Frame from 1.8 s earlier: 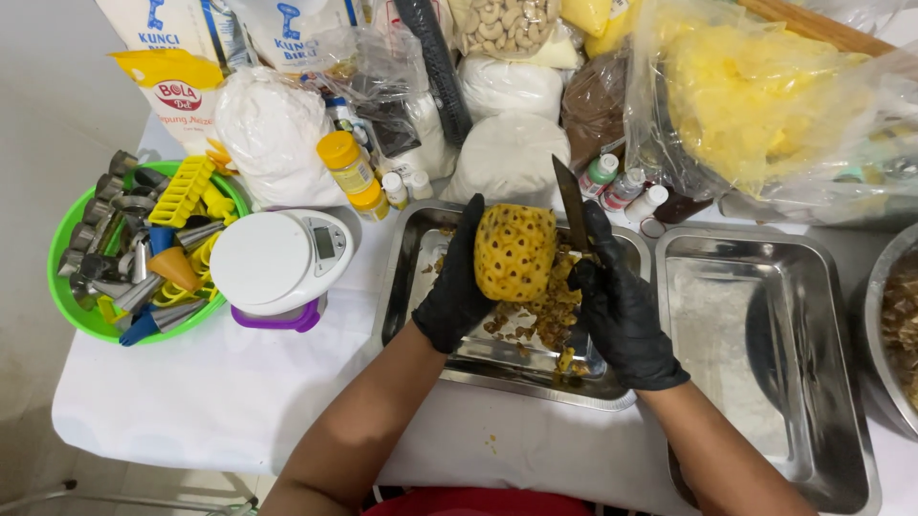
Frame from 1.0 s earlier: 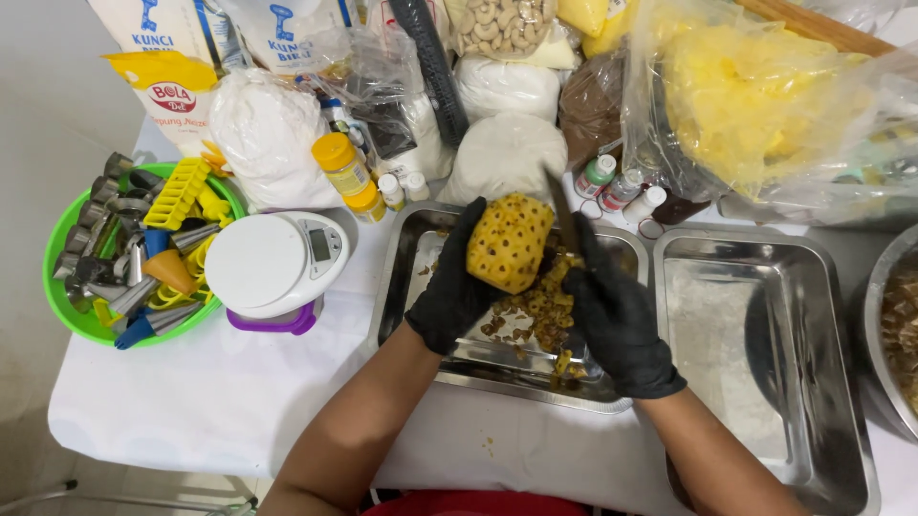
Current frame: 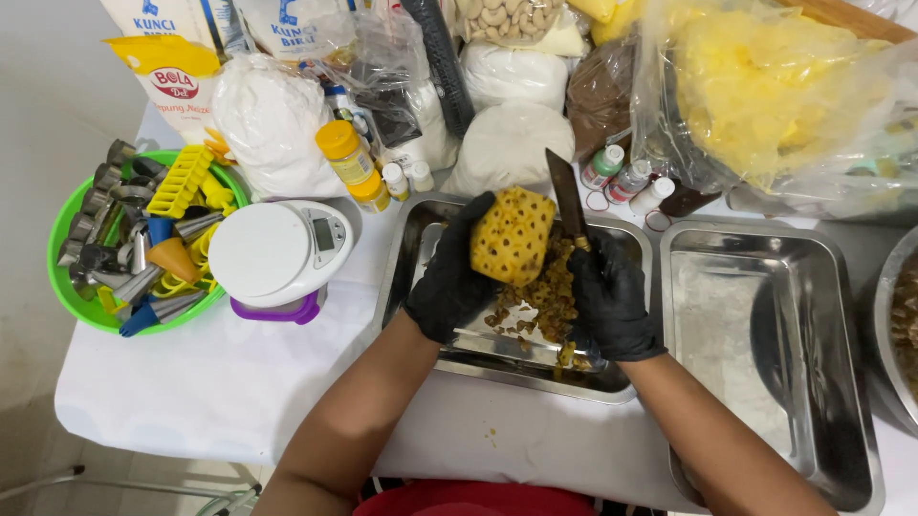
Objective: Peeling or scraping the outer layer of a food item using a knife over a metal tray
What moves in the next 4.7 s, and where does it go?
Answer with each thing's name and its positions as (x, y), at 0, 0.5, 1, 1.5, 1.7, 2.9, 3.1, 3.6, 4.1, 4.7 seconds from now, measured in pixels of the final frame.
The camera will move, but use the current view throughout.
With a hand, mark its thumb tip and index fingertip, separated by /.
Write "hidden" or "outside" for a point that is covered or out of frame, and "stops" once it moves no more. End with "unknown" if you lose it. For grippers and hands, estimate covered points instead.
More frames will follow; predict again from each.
peeled pineapple: (512, 236) (509, 246) (478, 227) (510, 278) (517, 290) (427, 361) (372, 331) (340, 340) (448, 380) (498, 363)
knife with wooden handle: (569, 205) (553, 222) (542, 227) (608, 180) (592, 178) (509, 269) (546, 217) (487, 264) (568, 225) (618, 282)
steel tray with pineapple scraps: (514, 297) (514, 297) (514, 297) (519, 302) (514, 303) (515, 345) (514, 347) (516, 365) (482, 344) (482, 344)
empty steel tray: (766, 358) (766, 358) (766, 358) (766, 358) (766, 358) (766, 358) (766, 358) (766, 358) (766, 358) (742, 369)
left hand: (497, 192)/(532, 202) (498, 192)/(527, 206) (465, 177)/(492, 195) (460, 247)/(515, 236) (456, 266)/(510, 250) (388, 333)/(460, 306) (356, 305)/(432, 287) (354, 308)/(430, 303) (452, 328)/(524, 337) (475, 301)/(542, 322)
right hand: (579, 254)/(585, 231) (570, 267)/(576, 242) (569, 271)/(575, 240) (596, 224)/(613, 206) (591, 210)/(606, 202) (555, 246)/(554, 217) (589, 225)/(588, 203) (525, 245)/(521, 216) (583, 229)/(588, 227) (609, 341)/(623, 302)

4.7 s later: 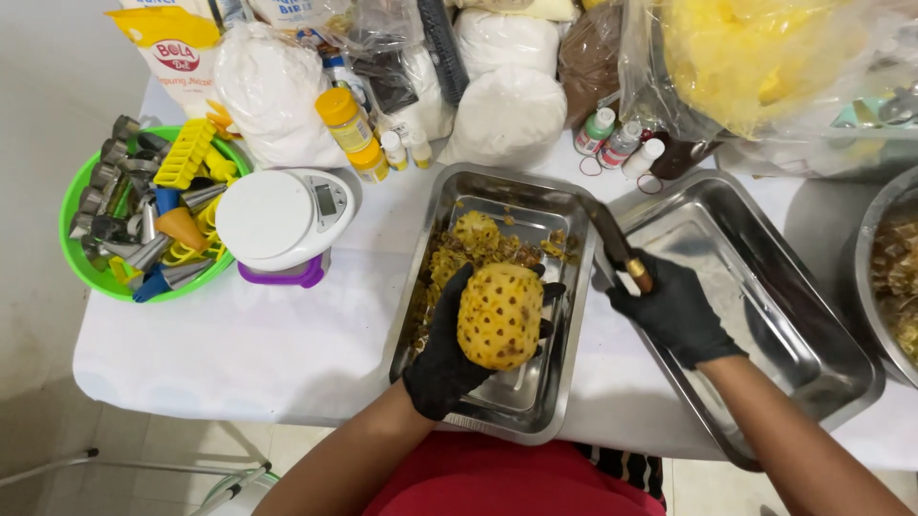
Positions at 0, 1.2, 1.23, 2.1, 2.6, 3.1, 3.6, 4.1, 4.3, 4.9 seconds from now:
peeled pineapple: (501, 315) (506, 295) (505, 294) (483, 205) (488, 201) (490, 219) (470, 209) (483, 220) stops
knife with wooden handle: (615, 241) (611, 340) (618, 338) (526, 169) (522, 167) (518, 184) (547, 165) (525, 197) stops
empty steel tray: (734, 315) (708, 290) stops
left hand: (478, 257)/(543, 275) (468, 254)/(529, 255) (466, 253)/(529, 254) (460, 151)/(516, 176) (451, 149)/(512, 167) (461, 163)/(507, 180) (442, 164)/(494, 175) (463, 184)/(493, 194) (465, 178)/(495, 190) (453, 172)/(492, 186)
right hand: (607, 297)/(620, 260) (645, 393)/(618, 348) (652, 392)/(628, 356) (546, 194)/(548, 156) (550, 226)/(548, 188) (551, 245)/(550, 201) (561, 229)/(571, 187) (548, 256)/(549, 211) (547, 256)/(550, 212) (541, 250)/(548, 212)

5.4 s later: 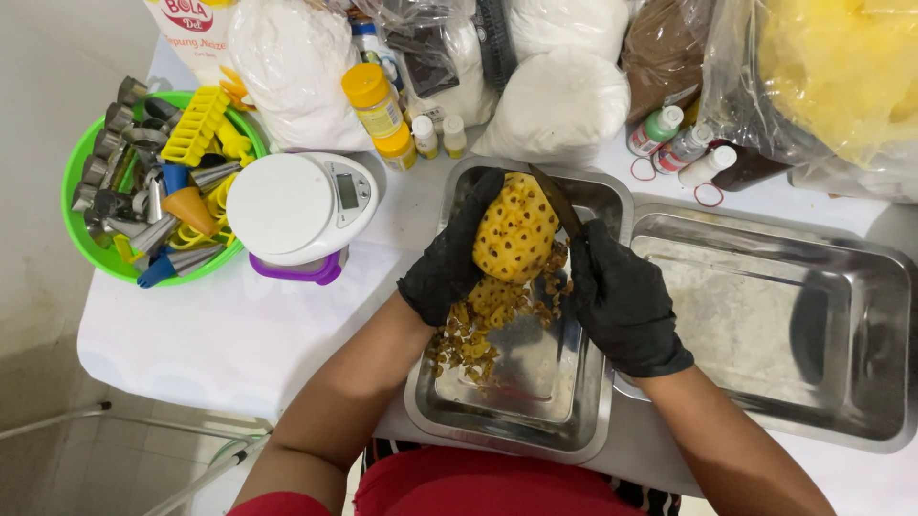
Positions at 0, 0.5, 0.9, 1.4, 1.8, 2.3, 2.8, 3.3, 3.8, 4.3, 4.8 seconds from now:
knife with wooden handle: (561, 205) (562, 207) (567, 203) (563, 204) (554, 203) (556, 211) (536, 215) (532, 224) (537, 224) (538, 224) (543, 219)
left hand: (491, 172)/(526, 184) (489, 177)/(515, 182) (499, 178)/(512, 174) (516, 196)/(532, 181) (523, 202)/(533, 179) (537, 204)/(545, 186) (537, 198)/(538, 179) (519, 194)/(516, 163) (529, 197)/(508, 155) (525, 202)/(516, 163) (528, 201)/(523, 175)
right hand: (578, 265)/(591, 223) (577, 275)/(589, 227) (581, 272)/(596, 225) (576, 267)/(588, 230) (568, 271)/(582, 227) (570, 275)/(586, 232) (567, 289)/(564, 241) (572, 297)/(561, 250) (568, 297)/(564, 254) (570, 295)/(570, 250) (567, 290)/(573, 238)

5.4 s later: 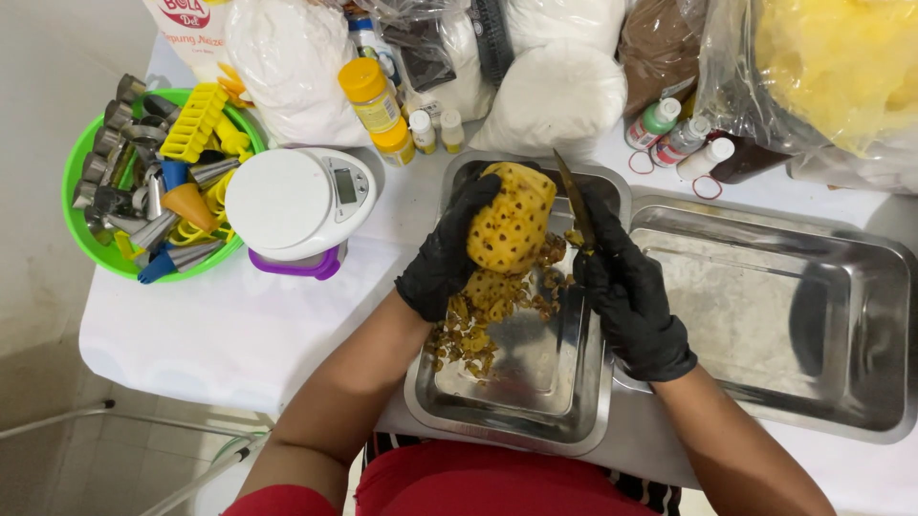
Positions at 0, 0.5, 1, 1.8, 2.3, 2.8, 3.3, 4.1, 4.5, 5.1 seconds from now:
peeled pineapple: (511, 218) (510, 218) (508, 219) (516, 221) (515, 222) (518, 224) (511, 224) (523, 235) (518, 230) (516, 219)
knife with wooden handle: (577, 204) (535, 223) (534, 220) (535, 210) (536, 208) (536, 200) (550, 197) (605, 207) (601, 254) (538, 221)
left hand: (502, 173)/(526, 168) (480, 169)/(532, 174) (489, 172)/(537, 175) (509, 179)/(536, 170) (514, 180)/(522, 159) (506, 197)/(519, 178) (509, 190)/(539, 180) (530, 198)/(534, 174) (529, 193)/(534, 173) (539, 206)/(527, 160)
right hand: (584, 275)/(592, 220) (558, 281)/(560, 244) (557, 295)/(560, 250) (543, 275)/(558, 230) (543, 275)/(559, 229) (547, 264)/(561, 221) (560, 255)/(562, 242) (552, 242)/(582, 210) (562, 242)/(583, 231) (565, 290)/(565, 251)

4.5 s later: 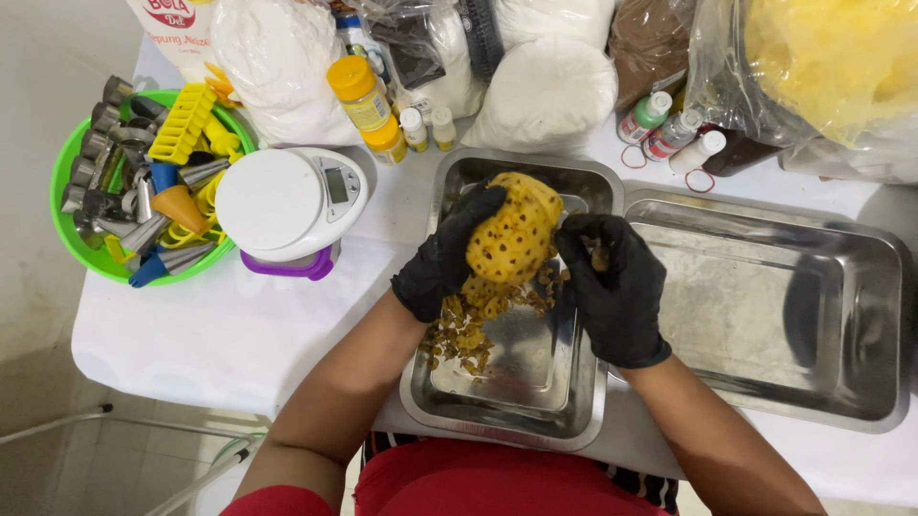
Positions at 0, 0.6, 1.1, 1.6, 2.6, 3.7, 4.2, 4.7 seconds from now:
knife with wooden handle: (597, 251) (533, 218) (531, 218) (527, 196) (558, 193) (552, 199) (552, 196) (577, 201)
left hand: (523, 191)/(529, 170) (534, 204)/(522, 157) (531, 218)/(511, 159) (545, 223)/(515, 174) (543, 211)/(508, 162) (542, 229)/(521, 173) (547, 228)/(523, 178) (550, 210)/(515, 167)
right hand: (557, 239)/(578, 227) (561, 287)/(561, 248) (557, 287)/(555, 252) (540, 260)/(554, 223) (582, 245)/(589, 195) (588, 234)/(595, 210) (573, 225)/(580, 217) (590, 222)/(594, 221)

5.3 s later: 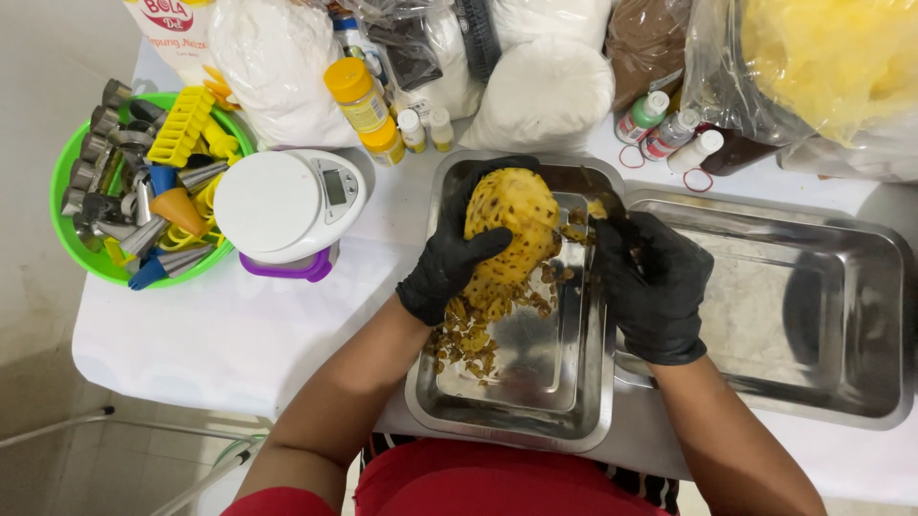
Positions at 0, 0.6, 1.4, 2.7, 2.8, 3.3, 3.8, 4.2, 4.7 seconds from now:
peeled pineapple: (512, 224) (505, 220) (496, 218) (496, 219) (494, 220) (498, 219) stops
knife with wooden handle: (608, 208) (564, 225) (532, 246) (524, 236) (522, 235) (531, 230) (539, 219) (555, 210) (581, 200)
left hand: (532, 222)/(510, 149) (517, 225)/(486, 142) (517, 230)/(482, 142) (502, 226)/(487, 147) (489, 212)/(501, 153) (517, 225)/(473, 141) (520, 205)/(484, 145) (516, 201)/(495, 154) (530, 204)/(497, 145)
right hand: (591, 229)/(619, 219) (579, 248)/(584, 210) (571, 276)/(559, 235) (557, 285)/(545, 232) (560, 285)/(548, 232) (556, 270)/(548, 222) (569, 255)/(566, 210) (578, 247)/(577, 207) (595, 254)/(579, 193)

